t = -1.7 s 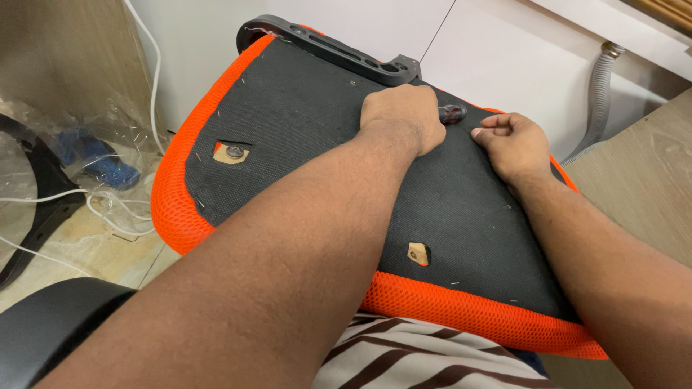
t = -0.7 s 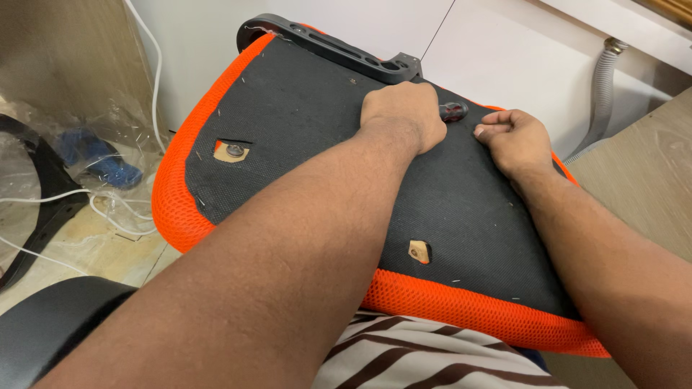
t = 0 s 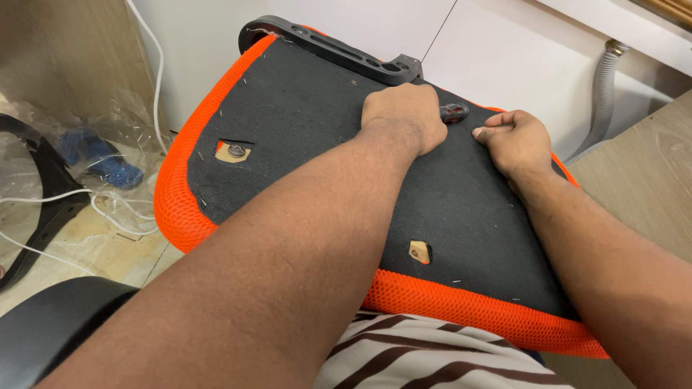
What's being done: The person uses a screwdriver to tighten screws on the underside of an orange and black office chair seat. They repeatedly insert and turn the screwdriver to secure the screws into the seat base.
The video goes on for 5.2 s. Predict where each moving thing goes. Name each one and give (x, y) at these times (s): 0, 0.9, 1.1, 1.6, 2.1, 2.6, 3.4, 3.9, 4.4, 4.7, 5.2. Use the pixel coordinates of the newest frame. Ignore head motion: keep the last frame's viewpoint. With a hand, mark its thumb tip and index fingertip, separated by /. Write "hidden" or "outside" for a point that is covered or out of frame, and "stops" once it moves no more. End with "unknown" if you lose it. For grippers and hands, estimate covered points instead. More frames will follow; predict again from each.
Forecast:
red and black screwdriver: (443, 113) (442, 112) (441, 113) (442, 113) (443, 114) (443, 114) (440, 112) (491, 79) (542, 62) stops
left hand: (425, 130)/(414, 134) (423, 129)/(415, 132) (422, 129)/(412, 131) (423, 129)/(414, 131) (423, 128)/(413, 131) (423, 130)/(413, 130) (420, 127)/(414, 128) (458, 125)/(463, 99) (453, 148)/(447, 130) (454, 151)/(446, 139) (452, 150)/(445, 141)
right hand: (479, 136)/(490, 131) (481, 133)/(488, 122) (479, 136)/(491, 127) (478, 133)/(488, 126) (480, 132)/(487, 126) (482, 135)/(489, 128) (482, 121)/(481, 125) (469, 91)/(459, 114) (512, 86)/(510, 85) stops

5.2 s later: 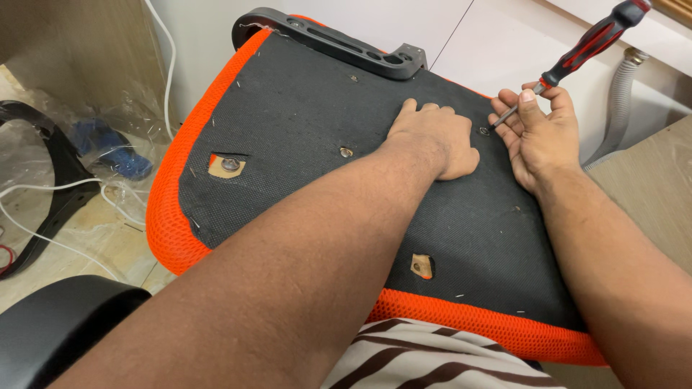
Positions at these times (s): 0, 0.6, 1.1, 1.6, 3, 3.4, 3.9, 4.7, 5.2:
red and black screwdriver: (563, 67) (560, 73) (548, 66) (560, 79) (555, 74) (553, 74) (552, 72) (552, 71) (557, 79)
right hand: (527, 91)/(529, 89) (521, 94)/(527, 91) (507, 106)/(501, 101) (516, 106)/(508, 102) (514, 110)/(510, 99) (518, 106)/(508, 104) (514, 106)/(507, 105) stops

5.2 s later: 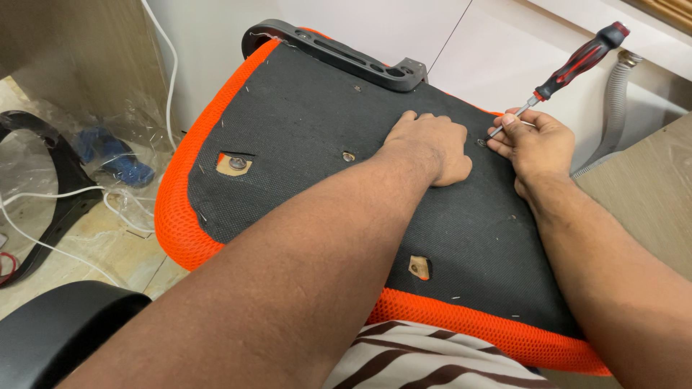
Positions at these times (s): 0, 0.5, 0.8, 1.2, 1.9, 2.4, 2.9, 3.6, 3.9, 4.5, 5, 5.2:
red and black screwdriver: (555, 83) (558, 85) (562, 87) (558, 78) (514, 59) (489, 54) (427, 25) (407, 29) (415, 35) (418, 30) (426, 36) (436, 43)
orange and black chair seat: (374, 206) (374, 206) (374, 206) (374, 206) (380, 210) (380, 213) stops
left hand: (455, 161)/(454, 153) (460, 160)/(457, 150) (463, 162)/(457, 151) (464, 161)/(459, 152) (384, 108)/(377, 98) (353, 98)/(349, 74) (367, 103)/(360, 103) (366, 104)/(356, 100) (370, 103)/(361, 100) (372, 107)/(361, 100) (373, 110)/(367, 109) (372, 111)/(364, 103)
right hand: (509, 115)/(505, 114) (509, 113)/(505, 116) (511, 113)/(506, 116) (514, 114)/(506, 115) (473, 101)/(472, 99) (444, 91)/(445, 90) (391, 67)/(389, 64) (378, 78)/(372, 69) (380, 74)/(388, 73) (375, 70)/(375, 67) (386, 74)/(381, 71) (388, 78)/(384, 72)

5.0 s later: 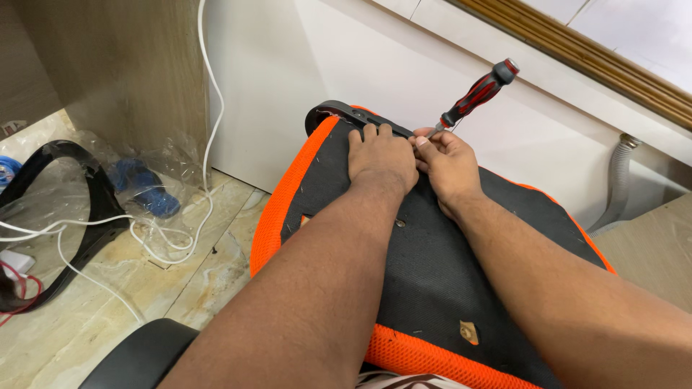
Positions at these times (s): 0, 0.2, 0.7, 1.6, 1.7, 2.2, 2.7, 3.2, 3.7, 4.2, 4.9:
red and black screwdriver: (458, 110) (467, 117) (527, 152) (542, 169) stops
orange and black chair seat: (425, 268) (425, 268) (424, 265) (413, 266) stops
left hand: (407, 168)/(399, 164) (406, 168)/(397, 159) (401, 155)/(395, 147) (395, 158)/(386, 152) (395, 158)/(385, 151) (410, 155)/(387, 143) (398, 146)/(391, 143) (396, 149)/(389, 144) (403, 154)/(387, 139) (399, 148)/(393, 143) (402, 151)/(393, 150)
right hand: (421, 138)/(415, 134) (422, 142)/(418, 136) (479, 169)/(476, 163) (494, 181)/(488, 178) stops

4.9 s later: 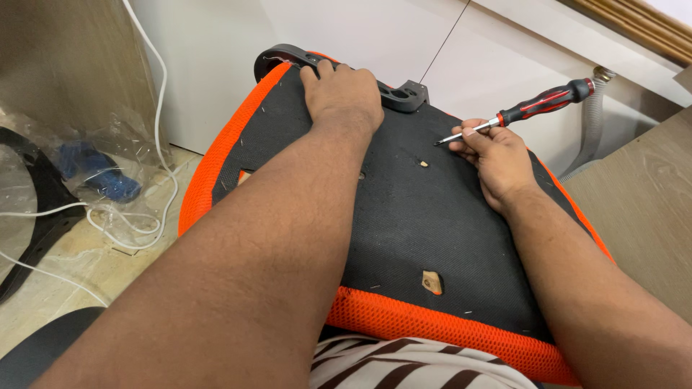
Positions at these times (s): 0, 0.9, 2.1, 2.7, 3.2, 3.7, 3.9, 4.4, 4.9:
right hand: (468, 130)/(461, 127) (469, 132)/(463, 128) (474, 129)/(467, 128) (473, 129)/(466, 128) (475, 126)/(466, 125) stops

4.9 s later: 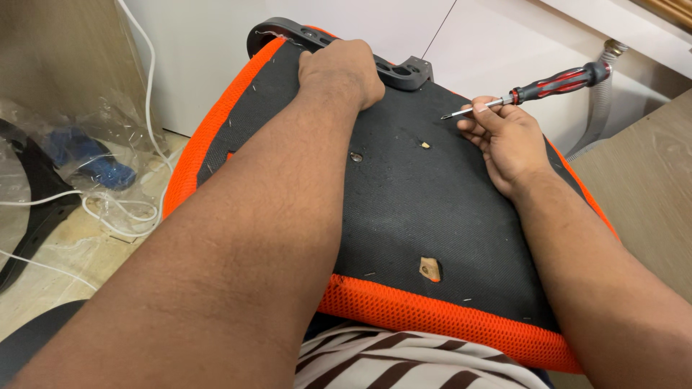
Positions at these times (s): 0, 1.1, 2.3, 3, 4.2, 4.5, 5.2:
left hand: (365, 85)/(360, 88) (373, 83)/(352, 87) (372, 80)/(355, 88) (363, 86)/(357, 88) (365, 81)/(361, 88) (369, 88)/(361, 77) (364, 76)/(366, 74)

